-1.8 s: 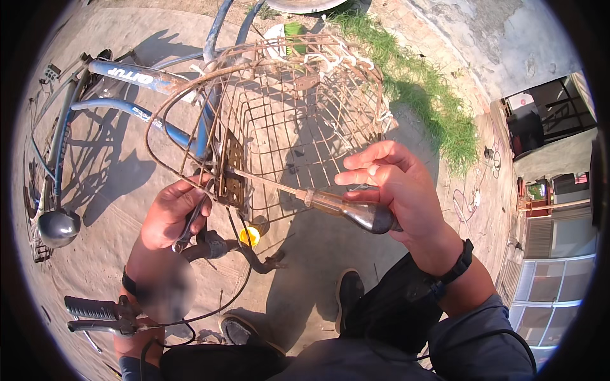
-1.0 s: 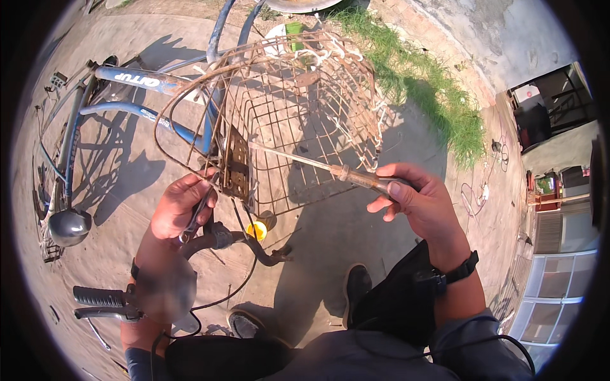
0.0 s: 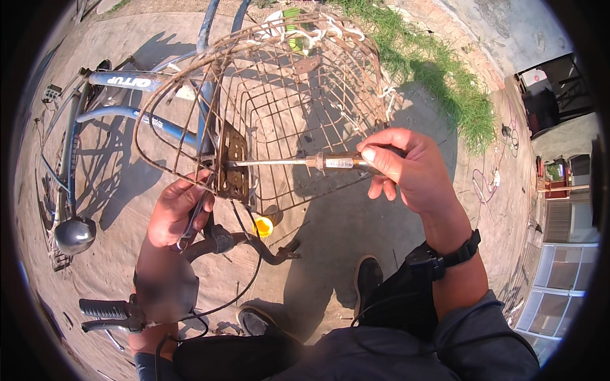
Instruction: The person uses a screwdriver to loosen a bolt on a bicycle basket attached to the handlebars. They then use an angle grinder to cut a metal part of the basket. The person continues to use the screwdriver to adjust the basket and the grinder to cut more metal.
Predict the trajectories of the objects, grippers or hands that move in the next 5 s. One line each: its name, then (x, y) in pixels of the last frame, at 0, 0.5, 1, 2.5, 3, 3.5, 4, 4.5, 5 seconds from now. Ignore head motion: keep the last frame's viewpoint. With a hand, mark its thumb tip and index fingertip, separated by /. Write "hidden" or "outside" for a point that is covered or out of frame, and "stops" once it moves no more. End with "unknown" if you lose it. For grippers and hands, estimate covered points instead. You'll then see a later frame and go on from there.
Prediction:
long screwdriver with amber and black handle: (319, 162) (318, 161) (318, 161) (317, 158) (313, 165) (316, 167) (313, 160) (330, 153) (352, 142)
small steel wrench: (193, 220) (193, 220) (193, 221) (197, 229) (196, 229) (199, 226) (201, 225) (226, 231) hidden
left hand: (198, 187)/(207, 173) (195, 189)/(199, 177) (197, 191)/(201, 175) (210, 180)/(221, 189) (209, 181)/(220, 187) (212, 180)/(223, 180) (212, 183)/(225, 181) (225, 179)/(234, 192) (236, 173)/(243, 181)
right hand: (365, 150)/(360, 148) (365, 147)/(358, 147) (365, 148)/(359, 146) (360, 152)/(355, 144) (360, 178)/(354, 153) (362, 155)/(356, 163) (358, 164)/(349, 141) (374, 162)/(363, 136) (390, 157)/(382, 144)

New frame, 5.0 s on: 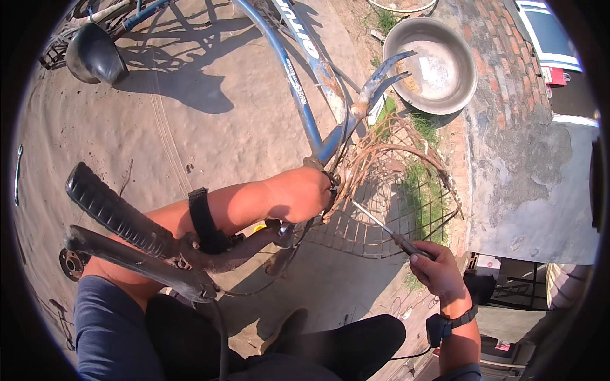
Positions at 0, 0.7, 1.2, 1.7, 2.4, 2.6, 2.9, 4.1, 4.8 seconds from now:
long screwdriver with amber and black handle: (395, 235) (400, 232) (394, 232) (378, 238) (346, 266) (341, 262) (349, 254) (303, 274) (311, 265)
small steel wrench: hidden hidden hidden (266, 212) (195, 174) (167, 222) (197, 254) stops
rusty wire bicycle basket: (396, 190) (396, 190) (396, 190) (396, 190) (396, 190) (396, 190) (396, 190) (389, 194) (365, 189)
left hand: (324, 195)/(315, 200) (326, 193)/(317, 197) (324, 193)/(316, 198) (321, 188)/(308, 201) (198, 186)/(196, 177) (175, 224)/(171, 205) (186, 286)/(174, 278) (273, 284)/(271, 285) (288, 280)/(282, 283)
right hand: (413, 258)/(407, 248) (411, 257)/(410, 244) (406, 257)/(407, 242) (394, 266)/(398, 248) (370, 292)/(374, 277) (366, 291)/(367, 276) (370, 279)/(374, 262) (382, 244)/(404, 219) (379, 234)/(390, 212)

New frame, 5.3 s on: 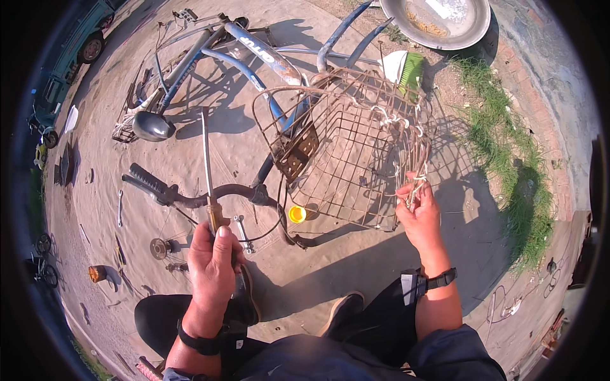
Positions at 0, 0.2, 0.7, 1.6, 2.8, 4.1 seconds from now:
long screwdriver with amber and black handle: (213, 200) (101, 164) (155, 163) (219, 187) (234, 196) (234, 196)
rusty wire bicycle basket: (348, 148) (358, 151) (369, 153) (387, 144) (378, 146) (382, 145)
left hand: (222, 226)/(229, 227) (114, 188)/(127, 177) (149, 177)/(157, 176) (208, 199)/(207, 201) (145, 181)/(160, 179) (162, 175)/(166, 183)
right hand: (398, 203)/(408, 174) (405, 210)/(414, 182) (430, 175)/(448, 154) (446, 164)/(453, 144) (436, 166)/(440, 141) (443, 163)/(470, 147)

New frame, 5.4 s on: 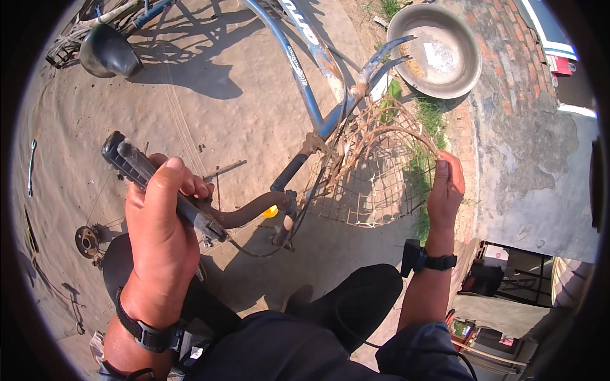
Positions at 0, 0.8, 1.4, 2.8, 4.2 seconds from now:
rusty wire bicycle basket: (376, 167) (377, 168) (347, 154) (356, 156) (353, 161)
blue bicycle frame with handlebars: (296, 67) (306, 70) (301, 66) (277, 57) (277, 60)
left hand: (173, 159)/(175, 174) (146, 150)/(155, 163) (116, 132)/(120, 146) (107, 125)/(107, 138) (130, 147)/(134, 155)
right hand: (440, 163)/(438, 156) (433, 161)/(436, 152) (397, 212)/(401, 191) (396, 215)/(404, 194) (388, 223)/(395, 200)

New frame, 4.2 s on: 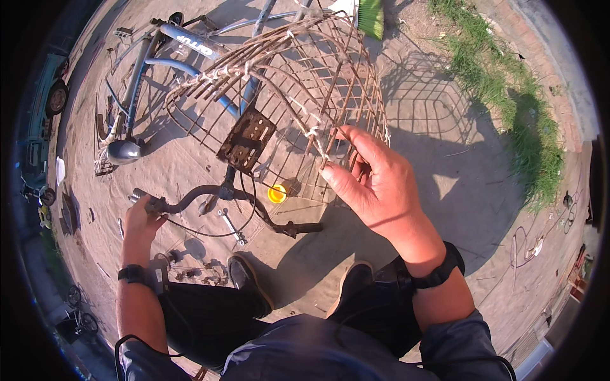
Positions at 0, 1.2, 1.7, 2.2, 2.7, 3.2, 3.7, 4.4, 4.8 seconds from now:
rusty wire bicycle basket: (291, 110) (297, 114) (302, 117) stops
blue bicycle frame with handlebars: (202, 78) (176, 64) stops
left hand: (147, 195)/(153, 198) (167, 212)/(148, 182) (227, 285)/(219, 261) outside/(203, 375) outside (157, 378)/(156, 351) (151, 373)/(152, 347) (152, 373)/(153, 348) (159, 380)/(158, 354)
right hand: (326, 170)/(343, 128) (348, 187)/(365, 136) (341, 255)/(388, 203) (456, 372)/(471, 349) outside outside outside outside outside

